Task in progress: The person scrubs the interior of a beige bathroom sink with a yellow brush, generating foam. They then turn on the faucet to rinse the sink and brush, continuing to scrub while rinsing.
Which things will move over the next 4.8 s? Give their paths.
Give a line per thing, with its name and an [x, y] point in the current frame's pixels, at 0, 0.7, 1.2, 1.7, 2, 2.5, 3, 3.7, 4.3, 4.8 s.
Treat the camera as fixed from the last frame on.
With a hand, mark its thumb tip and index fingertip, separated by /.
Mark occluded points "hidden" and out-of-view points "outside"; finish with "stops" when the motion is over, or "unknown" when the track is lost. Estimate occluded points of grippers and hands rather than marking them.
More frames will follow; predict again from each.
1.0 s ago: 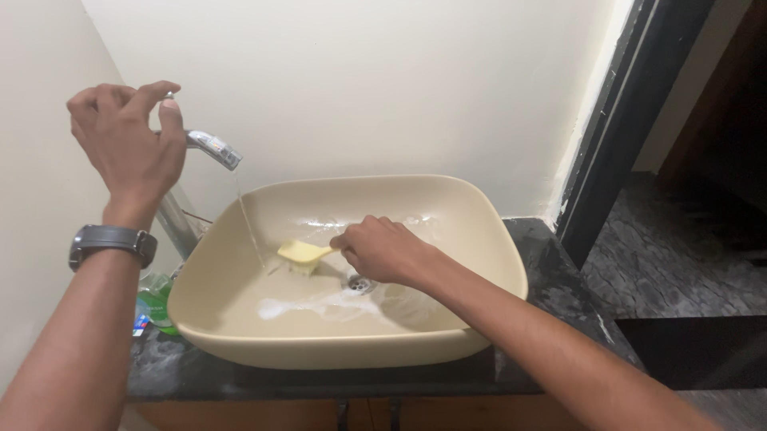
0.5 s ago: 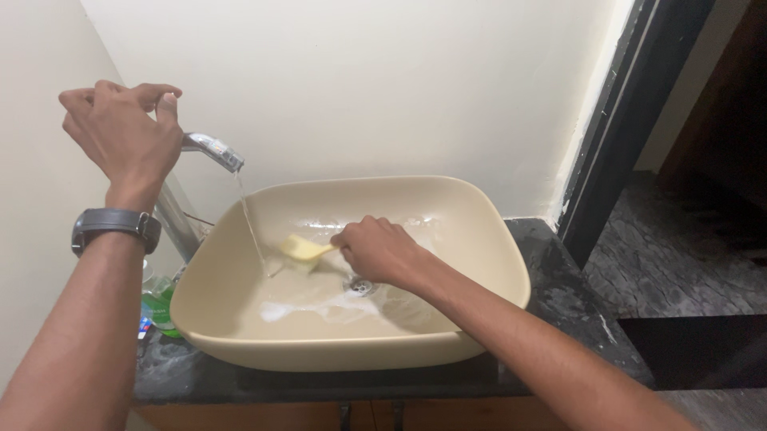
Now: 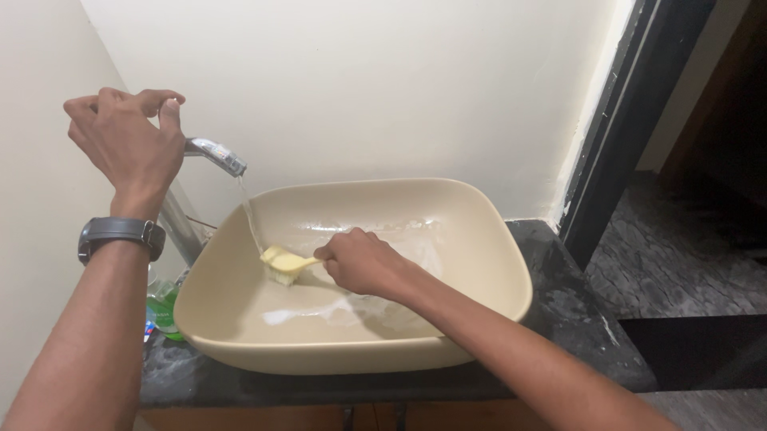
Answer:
yellow scrub brush: [289, 262] [277, 281] [421, 227] [317, 256] [291, 266] [268, 265] [439, 240] [415, 227] [373, 238] [352, 245]
chrome faucet lever: hidden hidden [171, 103] hidden hidden hidden hidden hidden [127, 98] [127, 98]
left hand: [171, 110]/[178, 111] [175, 119]/[179, 116] [177, 118]/[182, 104] [175, 113]/[183, 112] [172, 115]/[180, 113] [173, 114]/[181, 114] [176, 112]/[183, 120] [186, 115]/[188, 115] [224, 151]/[215, 145] [226, 159]/[208, 160]
right hand: [337, 262]/[319, 262] [333, 273]/[320, 267] [458, 239]/[449, 229] [371, 260]/[359, 251] [349, 270]/[336, 264] [325, 269]/[313, 265] [481, 232]/[477, 227] [466, 240]/[453, 244] [421, 257]/[407, 245] [405, 254]/[392, 243]

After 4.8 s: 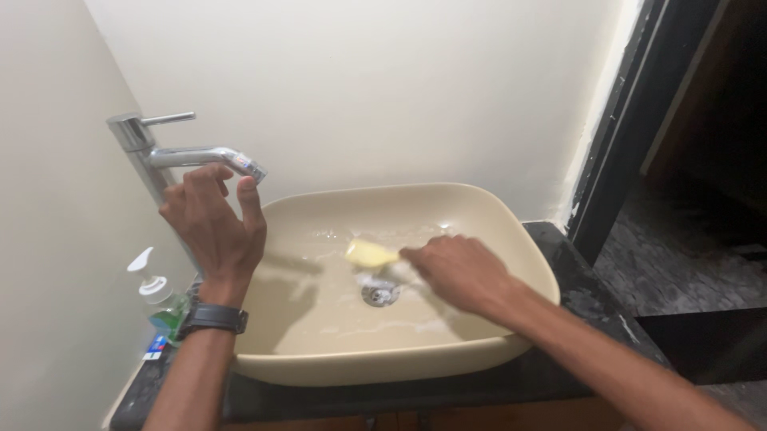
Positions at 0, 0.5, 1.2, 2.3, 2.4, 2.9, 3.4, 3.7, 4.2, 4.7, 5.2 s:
yellow scrub brush: [372, 254] [416, 231] [414, 265] [433, 226] [411, 239] [408, 258] [399, 266] [423, 233] [372, 233] [339, 244] [321, 238]
left hand: [251, 174]/[232, 176] [288, 205]/[279, 229] [225, 193]/[233, 219] [260, 197]/[258, 221] [263, 202]/[259, 226] [264, 214]/[261, 234] [273, 219]/[268, 237] [264, 218]/[258, 237] [261, 221]/[256, 238] [255, 219]/[249, 232] [252, 217]/[247, 225]
right hand: [425, 261]/[410, 250] [462, 253]/[451, 246] [462, 285]/[457, 284] [464, 239]/[457, 234] [449, 262]/[440, 253] [451, 278]/[445, 268] [445, 286]/[441, 281] [466, 251]/[462, 255] [402, 243]/[392, 246] [382, 244]/[367, 241] [356, 245]/[349, 248]

